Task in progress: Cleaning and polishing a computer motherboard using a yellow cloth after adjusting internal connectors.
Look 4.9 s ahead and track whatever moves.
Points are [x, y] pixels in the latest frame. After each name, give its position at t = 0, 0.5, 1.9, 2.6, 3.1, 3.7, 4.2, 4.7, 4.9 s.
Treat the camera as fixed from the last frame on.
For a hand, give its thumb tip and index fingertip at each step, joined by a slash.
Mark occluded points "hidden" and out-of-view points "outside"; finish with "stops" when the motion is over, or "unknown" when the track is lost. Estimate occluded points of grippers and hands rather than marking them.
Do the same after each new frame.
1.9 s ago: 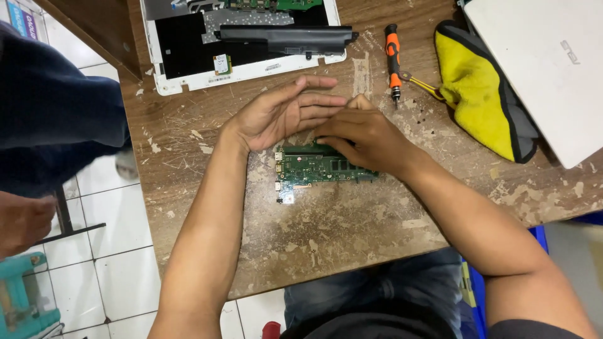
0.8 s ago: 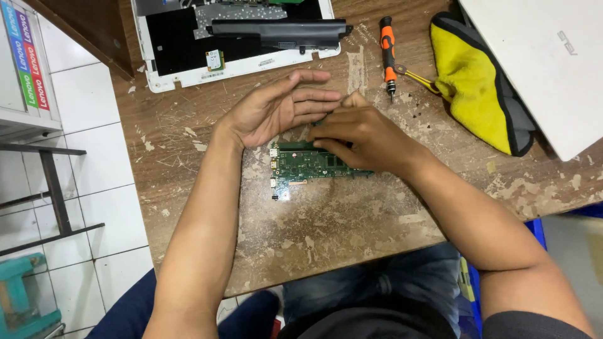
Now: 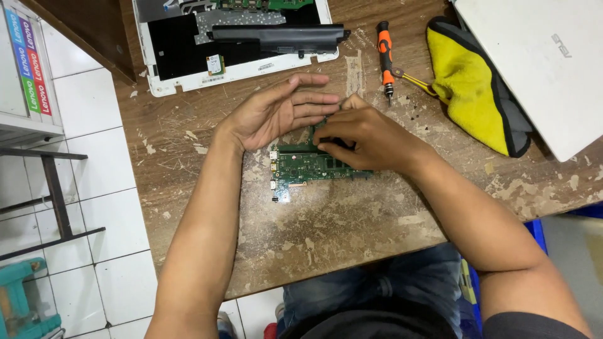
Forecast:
right hand: [317, 145]/[311, 143] [320, 139]/[312, 136] [338, 135]/[332, 133] [352, 139]/[350, 145] [343, 139]/[341, 145] [339, 141]/[340, 145] [336, 141]/[333, 143] [335, 142]/[329, 145] [334, 138]/[332, 141]

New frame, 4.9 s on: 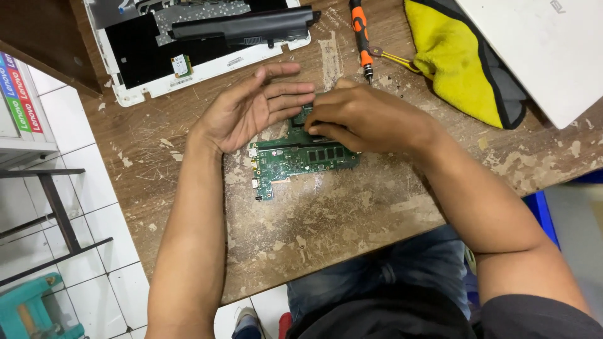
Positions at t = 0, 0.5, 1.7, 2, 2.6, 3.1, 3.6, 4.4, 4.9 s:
left hand: [263, 71]/[300, 69] [262, 71]/[299, 69] [261, 69]/[301, 69] [262, 70]/[301, 69] [262, 69]/[301, 68] [261, 79]/[298, 68] [250, 91]/[296, 66] [265, 96]/[301, 70] [268, 96]/[301, 72]
right hand: [310, 132]/[308, 135] [326, 129]/[325, 136] [336, 128]/[334, 133] [341, 128]/[342, 134] [337, 125]/[334, 131] [333, 99]/[339, 101] [324, 126]/[330, 129] [312, 129]/[302, 126] [315, 129]/[301, 124]

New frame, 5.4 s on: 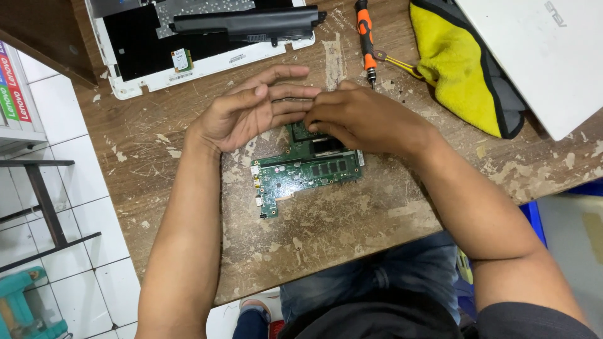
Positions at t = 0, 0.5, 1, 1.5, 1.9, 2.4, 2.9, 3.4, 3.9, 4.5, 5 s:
right hand: [314, 131]/[304, 126] [312, 135]/[301, 129] [302, 145]/[290, 139] [307, 131]/[301, 125] [312, 129]/[310, 125] [315, 134]/[307, 126] [323, 135]/[321, 132] [322, 140]/[328, 139] [323, 132]/[318, 127] [327, 120]/[321, 119] [348, 105]/[366, 109]

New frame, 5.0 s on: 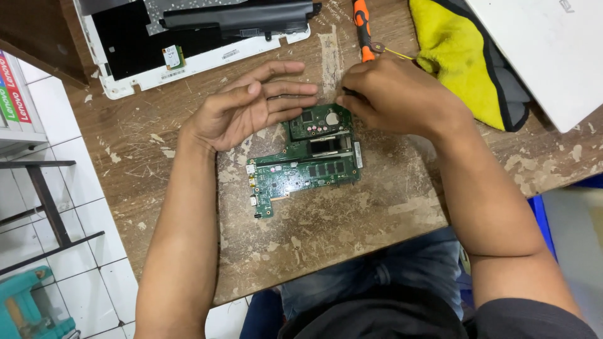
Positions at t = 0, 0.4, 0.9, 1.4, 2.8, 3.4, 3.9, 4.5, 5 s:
right hand: [345, 100]/[364, 104] [344, 113]/[327, 104] [343, 120]/[330, 111] [341, 123]/[330, 111] [332, 134]/[320, 108] [330, 133]/[324, 118] [347, 124]/[316, 110] [314, 119]/[303, 108] [317, 115]/[318, 111]

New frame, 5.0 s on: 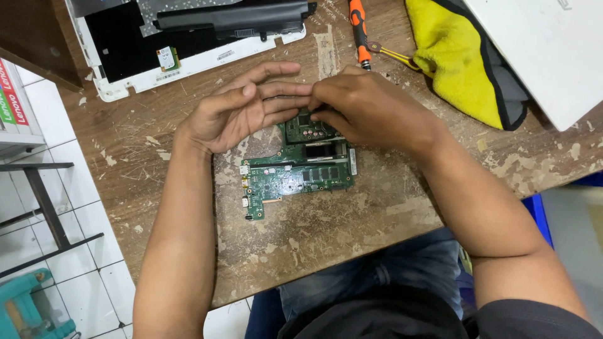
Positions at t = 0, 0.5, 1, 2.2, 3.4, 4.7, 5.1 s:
green laptop motherboard: [301, 164] [301, 164] [301, 164] [301, 164] [317, 171] [318, 178] [319, 176]
left hand: [259, 95]/[298, 68] [259, 94]/[297, 67] [259, 96]/[297, 67] [256, 97]/[296, 68] [242, 81]/[286, 55] [248, 91]/[291, 63] [245, 100]/[291, 66]
right hand: [315, 116]/[315, 112] [302, 124]/[303, 120] [301, 126]/[305, 123] [292, 130]/[299, 128] [308, 118]/[315, 112] [289, 134]/[294, 129] [293, 133]/[295, 128]

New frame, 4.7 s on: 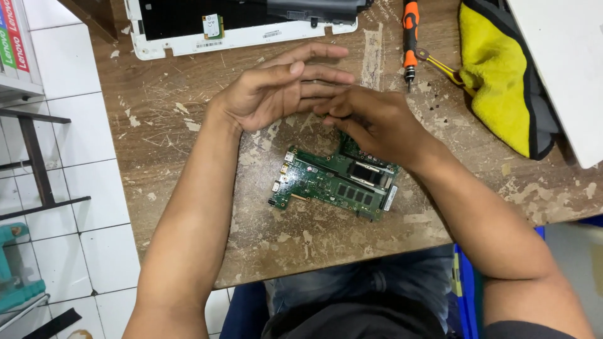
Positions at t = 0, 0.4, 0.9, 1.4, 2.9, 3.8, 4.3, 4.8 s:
left hand: [304, 74]/[344, 54] [300, 82]/[346, 57] [300, 83]/[348, 59] [302, 83]/[351, 63] [307, 88]/[350, 65] stops
right hand: [326, 126]/[333, 122] [329, 126]/[333, 120] [339, 121]/[350, 116] [340, 131]/[343, 122] [342, 141]/[342, 138] [346, 116]/[355, 117] stops

